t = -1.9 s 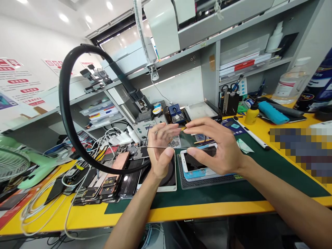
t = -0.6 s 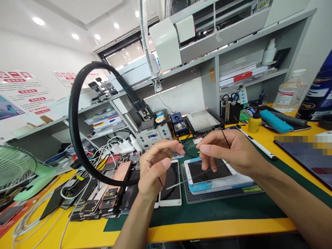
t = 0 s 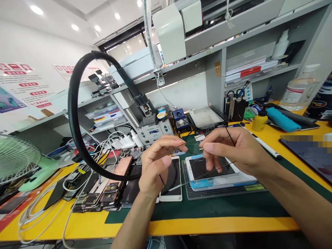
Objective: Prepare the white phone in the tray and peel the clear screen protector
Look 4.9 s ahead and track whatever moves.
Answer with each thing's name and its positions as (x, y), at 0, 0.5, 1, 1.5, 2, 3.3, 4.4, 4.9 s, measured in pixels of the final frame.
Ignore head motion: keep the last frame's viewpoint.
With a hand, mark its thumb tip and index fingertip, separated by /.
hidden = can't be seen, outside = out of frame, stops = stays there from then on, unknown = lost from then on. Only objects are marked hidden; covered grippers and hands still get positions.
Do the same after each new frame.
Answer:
clear glass screen protector: (195, 160) (198, 156) (193, 142) (197, 143) (196, 144) (193, 148) (195, 144) (200, 142)
left hand: (171, 161)/(182, 146) (171, 151)/(177, 146) (177, 153)/(178, 150) (178, 158)/(183, 157) (177, 160)/(184, 159) (185, 155)/(185, 153) (184, 156)/(195, 157) (186, 153)/(195, 153)
right hand: (205, 148)/(204, 151) (207, 145)/(203, 147) (205, 140)/(206, 129) (205, 138)/(211, 119) (204, 138)/(211, 121) (207, 150)/(199, 148) (217, 152)/(206, 148) (222, 132)/(210, 128)

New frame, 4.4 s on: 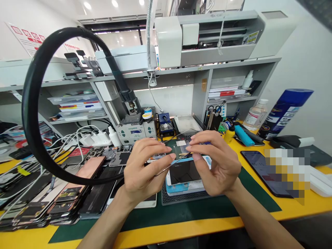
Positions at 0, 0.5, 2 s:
clear glass screen protector: (179, 148) (183, 147) (185, 163)
left hand: (167, 160)/(178, 161) (168, 157)/(178, 157) (165, 173)/(175, 170)
right hand: (197, 157)/(188, 153) (202, 140)/(193, 135) (198, 159)/(190, 151)

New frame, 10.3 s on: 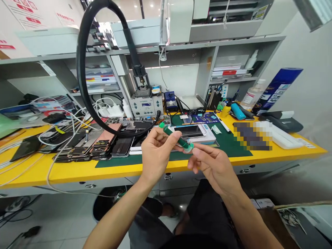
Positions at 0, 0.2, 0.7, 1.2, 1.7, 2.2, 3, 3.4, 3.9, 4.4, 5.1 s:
green syringe tube: (176, 138) (176, 137) (172, 138) (172, 140) (172, 144) (171, 149) (179, 116) stops
left hand: (180, 133)/(173, 137) (181, 132)/(169, 138) (176, 131)/(165, 138) (175, 133)/(168, 139) (175, 134)/(167, 145) (175, 141)/(164, 151) (183, 118)/(176, 116) (181, 118)/(173, 119) (181, 119)/(172, 121) (182, 119)/(173, 121) (179, 120)/(174, 122)
right hand: (194, 150)/(189, 147) (193, 146)/(185, 151) (188, 146)/(184, 151) (186, 147)/(183, 153) (187, 146)/(185, 153) (189, 151)/(182, 153) (183, 111)/(178, 115) (182, 112)/(176, 112) (183, 113)/(176, 115) stops

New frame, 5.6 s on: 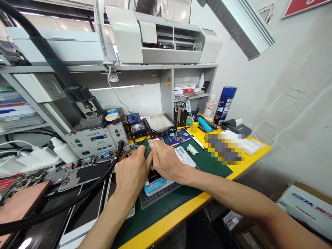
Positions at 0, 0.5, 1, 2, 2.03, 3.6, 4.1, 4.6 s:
green syringe tube: (147, 148) (147, 147) (149, 151) (153, 158) (154, 158) (152, 148) stops
left hand: (151, 151)/(143, 158) (152, 150)/(143, 155) (153, 153)/(146, 154) (156, 163)/(160, 161) (156, 162)/(160, 162) (153, 152)/(153, 161) (153, 154)/(153, 158) (151, 156)/(150, 151)
right hand: (152, 146)/(146, 145) (155, 137)/(147, 145) (157, 145)/(145, 142) (159, 145)/(154, 148) (159, 145)/(154, 147) (156, 138)/(153, 140) (158, 137)/(152, 138) (156, 139)/(154, 147)

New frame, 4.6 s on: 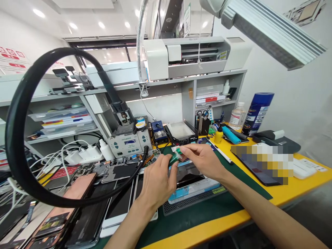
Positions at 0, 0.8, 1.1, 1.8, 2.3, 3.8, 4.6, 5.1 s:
green syringe tube: (174, 157) (174, 159) (170, 159) (160, 151) (160, 152) (168, 150) stops
small green plunger: (179, 151) (179, 148) (186, 142) (205, 151) stops
left hand: (175, 164)/(173, 159) (175, 163)/(174, 159) (173, 163)/(171, 159) (163, 153)/(159, 149) (164, 154)/(160, 153) (173, 152)/(168, 154) (173, 153)/(167, 149) (171, 153)/(167, 149)
right hand: (181, 149)/(177, 156) (184, 143)/(177, 148) (190, 135)/(186, 142) (206, 149)/(205, 150) (206, 143)/(206, 144) (218, 126)/(213, 127) (201, 156)/(199, 158) (201, 147)/(202, 150)

